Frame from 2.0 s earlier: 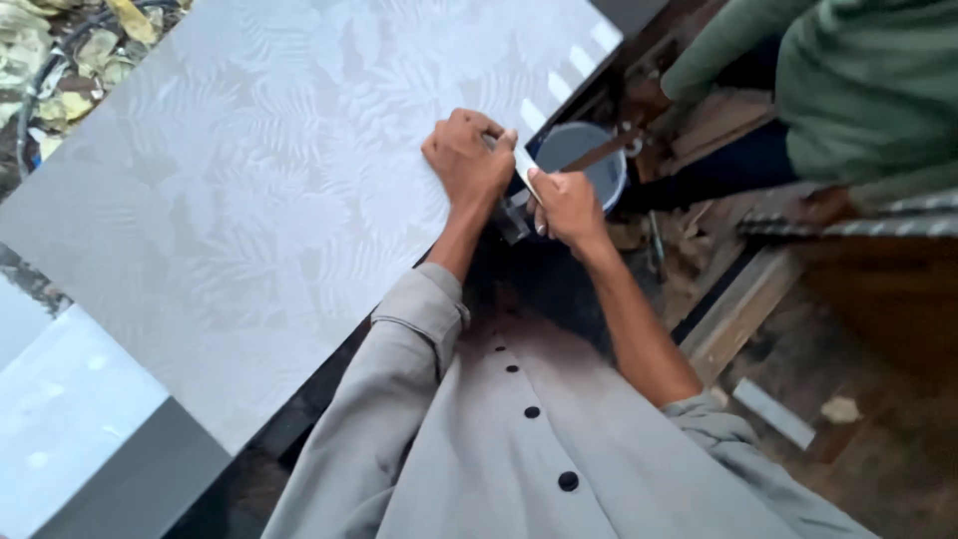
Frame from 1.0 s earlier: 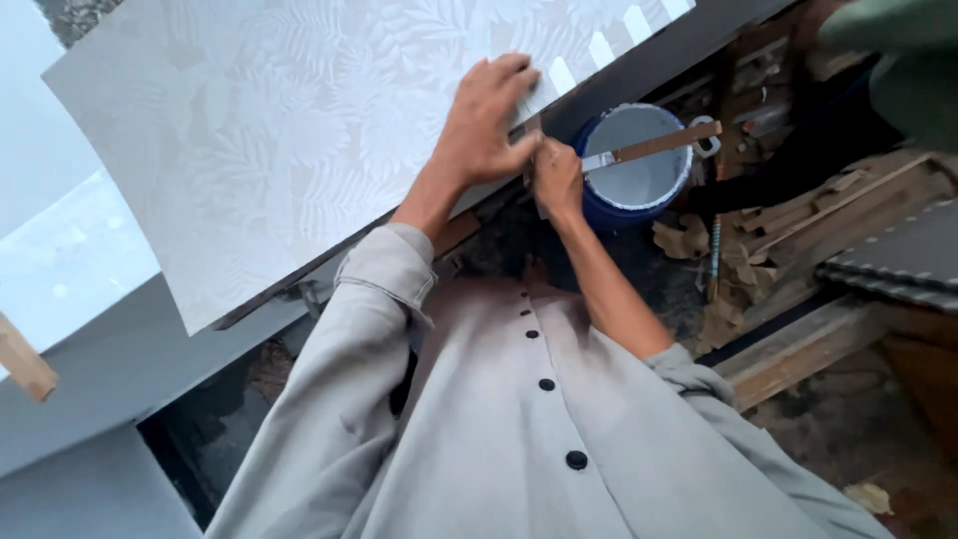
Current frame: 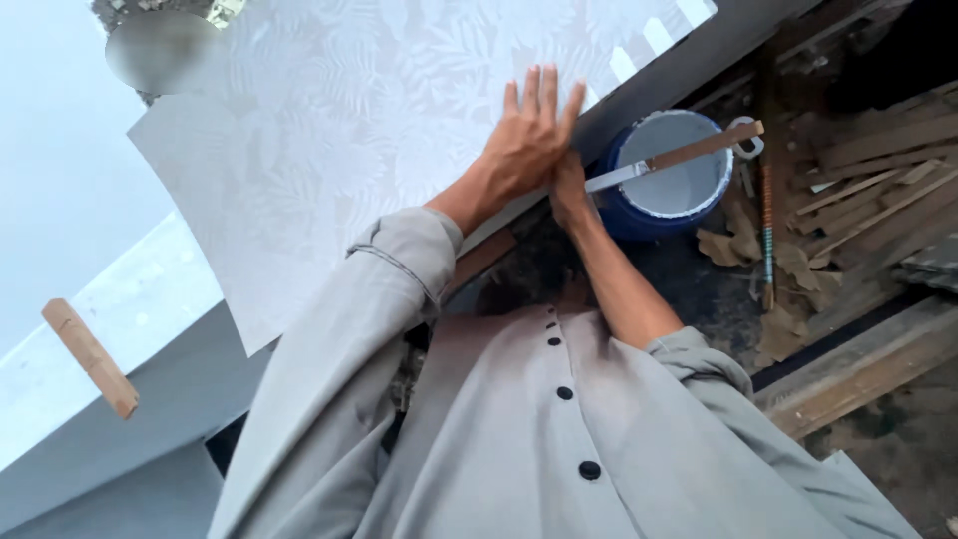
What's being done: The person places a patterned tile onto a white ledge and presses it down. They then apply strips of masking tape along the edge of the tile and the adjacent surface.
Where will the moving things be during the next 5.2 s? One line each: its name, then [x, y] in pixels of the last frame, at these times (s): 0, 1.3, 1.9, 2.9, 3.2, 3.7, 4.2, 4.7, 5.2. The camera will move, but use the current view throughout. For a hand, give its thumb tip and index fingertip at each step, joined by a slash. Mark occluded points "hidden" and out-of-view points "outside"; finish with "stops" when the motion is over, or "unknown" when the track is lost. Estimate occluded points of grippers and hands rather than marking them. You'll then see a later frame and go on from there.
masking tape roll with red core: hidden [509, 199] hidden [533, 224] [507, 211] [511, 214] [515, 217] [498, 261] [498, 271]
left hand: [557, 132]/[583, 73] [487, 137]/[474, 137] [501, 173]/[490, 114] [523, 226]/[514, 212] [489, 156]/[473, 159] [507, 157]/[480, 108] [499, 169]/[521, 122] [486, 250]/[479, 240] [474, 217]/[462, 218]
right hand: [552, 141]/[538, 137] [507, 184]/[509, 223] [510, 175]/[499, 189] [523, 244]/[520, 230] [507, 196]/[507, 232] [507, 174]/[494, 172] [515, 199]/[503, 204] [485, 278]/[484, 260] [503, 252]/[500, 282]

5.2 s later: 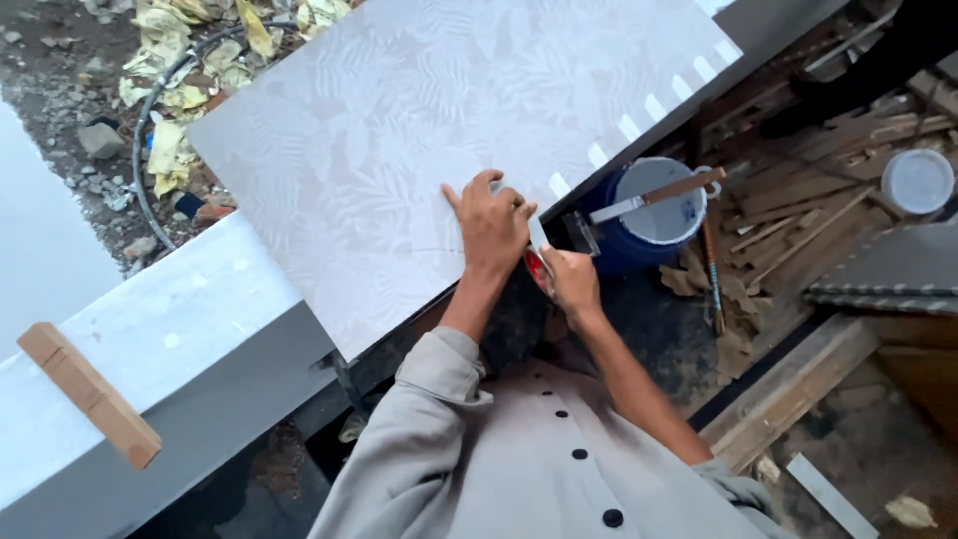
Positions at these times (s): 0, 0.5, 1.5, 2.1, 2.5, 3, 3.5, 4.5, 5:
masking tape roll with red core: [540, 264] [529, 267] [578, 254] [541, 256] [530, 256] [570, 289] [604, 316] [517, 267] [507, 259]
left hand: [531, 208]/[521, 208] [536, 214]/[500, 182] [550, 230]/[543, 197] [522, 204]/[510, 205] [506, 187]/[473, 167] [524, 227]/[553, 187] [497, 271]/[500, 220] [491, 254]/[488, 233] [498, 218]/[488, 214]
right hand: [545, 245]/[541, 275] [534, 243]/[529, 273] [566, 272]/[562, 266] [536, 246]/[537, 279] [526, 236]/[525, 271] [497, 246]/[489, 235] [614, 288]/[607, 304] [508, 293]/[503, 281] [510, 250]/[501, 273]

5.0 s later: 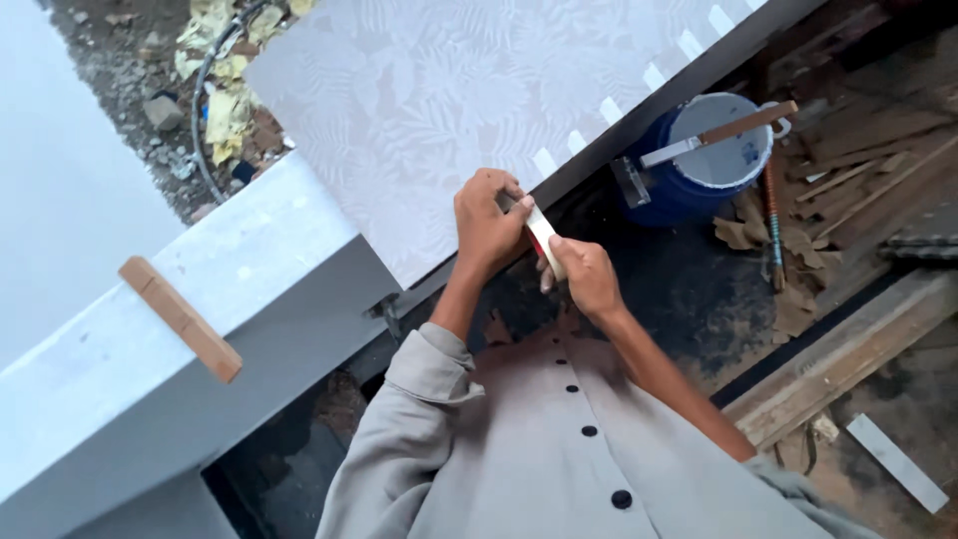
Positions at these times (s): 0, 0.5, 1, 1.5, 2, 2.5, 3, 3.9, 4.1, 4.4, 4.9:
masking tape roll with red core: [546, 247] [557, 220] [552, 251] [548, 277] [559, 244] [542, 239] [532, 236] [540, 238] [531, 240] [516, 250] [513, 247]
left hand: [536, 205]/[526, 201] [545, 169]/[535, 167] [571, 187]/[561, 143] [547, 226]/[592, 187] [527, 245]/[517, 209] [521, 196]/[510, 191] [512, 176]/[485, 151] [519, 218]/[519, 173] [521, 236]/[517, 214] [496, 207]/[483, 208] [494, 175]/[448, 153]
right hand: [549, 238]/[539, 260] [563, 206]/[557, 239] [558, 215]/[547, 217] [570, 260]/[553, 264] [538, 267]/[536, 256] [536, 228]/[535, 255] [532, 216]/[527, 242] [529, 246]/[525, 245] [519, 260]/[513, 244] [507, 242]/[506, 265] [514, 220]/[511, 254]

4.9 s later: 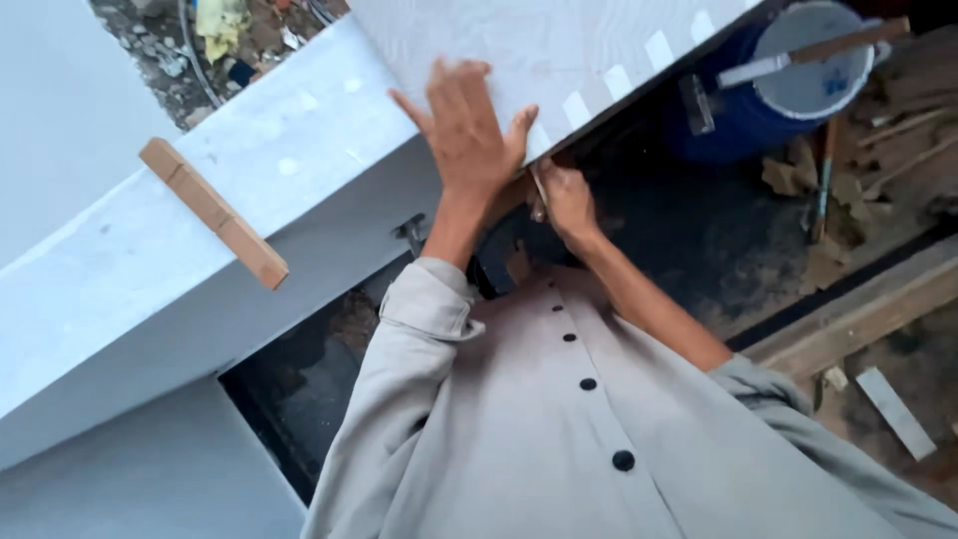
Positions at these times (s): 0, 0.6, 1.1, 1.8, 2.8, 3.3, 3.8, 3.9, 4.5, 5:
grey leaf-patterned tile: [554, 7] [554, 7] [554, 7] [554, 7] [554, 7] [554, 7] [554, 7] [554, 7] [554, 7] outside
masking tape roll with red core: [537, 192] [505, 232] [535, 203] [507, 226] [501, 280] [499, 301] [618, 261] [622, 272] [741, 93] hidden
left hand: [534, 106]/[486, 71] [539, 145]/[578, 101] [535, 196]/[530, 183] [480, 141]/[459, 150] [486, 194]/[507, 128] [516, 194]/[551, 147] [467, 218]/[511, 181] [463, 222]/[504, 183] outside outside
right hand: [544, 161]/[533, 199] [524, 183]/[505, 187] [522, 226]/[519, 224] [498, 198]/[496, 235] [483, 192]/[476, 173] [487, 221]/[472, 224] [637, 234]/[627, 237] [642, 247]/[632, 251] [737, 50]/[743, 56] outside

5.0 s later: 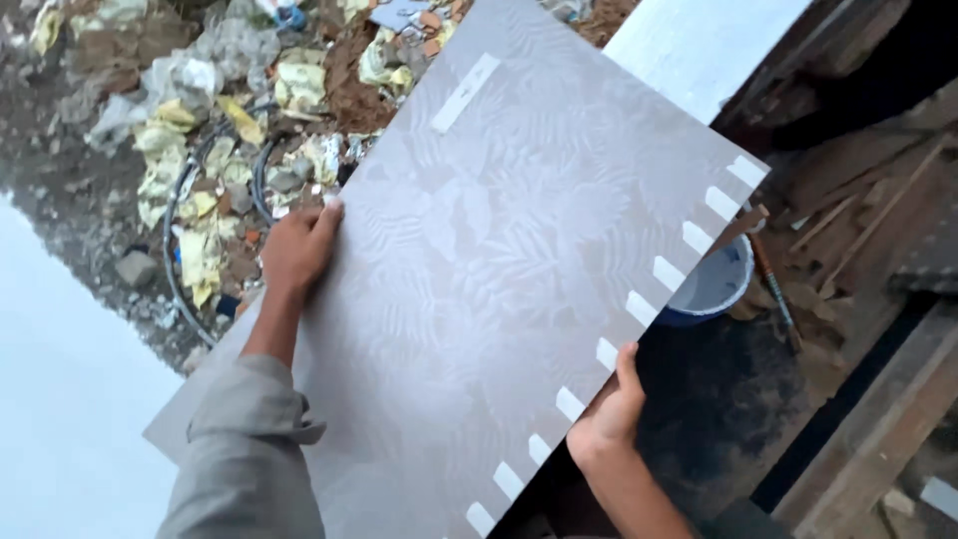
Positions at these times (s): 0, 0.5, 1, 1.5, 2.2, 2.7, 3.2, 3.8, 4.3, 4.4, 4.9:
grey leaf-patterned tile: [472, 284] [514, 372] outside [348, 353] [383, 334] [401, 337] [403, 315] [421, 335] [409, 360] [405, 357] [409, 371]
masking tape roll with red core: hidden hidden hidden hidden hidden [477, 147] [786, 441] [618, 429] [617, 424] [613, 418] [667, 423]
left hand: [335, 203]/[329, 217] [246, 220]/[241, 252] [205, 430]/[247, 455] [272, 409]/[284, 419] [304, 414]/[312, 409] [315, 408]/[320, 416] [306, 364]/[306, 375] [295, 376]/[291, 378] [263, 372]/[273, 375] stops
right hand: [628, 340]/[595, 319] [718, 328]/[659, 297] [713, 144]/[661, 146] [435, 148]/[440, 158] [467, 169]/[466, 185] [486, 153]/[491, 158] [766, 425]/[777, 424] [618, 401]/[607, 385] [609, 399]/[603, 375] [609, 398]/[603, 374] [618, 389]/[610, 374]

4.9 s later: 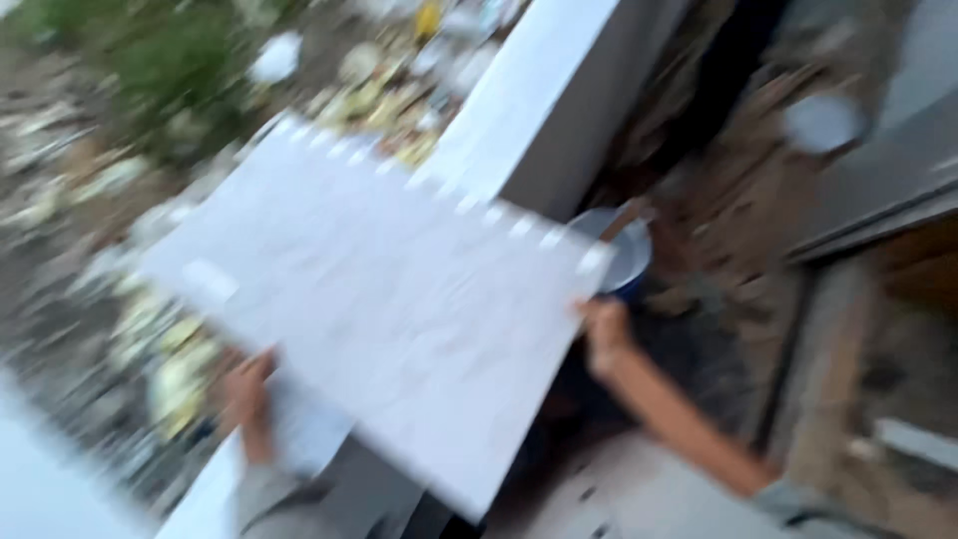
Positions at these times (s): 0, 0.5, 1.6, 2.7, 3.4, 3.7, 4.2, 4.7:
grey leaf-patterned tile: [382, 307] [378, 269] [342, 247] stops
masking tape roll with red core: [619, 328] [667, 328] [614, 320] [560, 278] [537, 298] [549, 303] [569, 310] [565, 313]
left hand: [265, 352]/[268, 355] [330, 310]/[311, 302] [597, 290]/[591, 286] [523, 269]/[515, 227] [536, 279]/[531, 221] [541, 265]/[548, 224] [534, 259]/[547, 223] [559, 309]/[544, 298]
right hand: [567, 300]/[562, 294] [654, 315]/[654, 305] [618, 331]/[618, 330] [557, 267]/[565, 301] [538, 278]/[521, 293] [524, 288]/[509, 286] [563, 295]/[562, 312] [566, 337]/[561, 338]

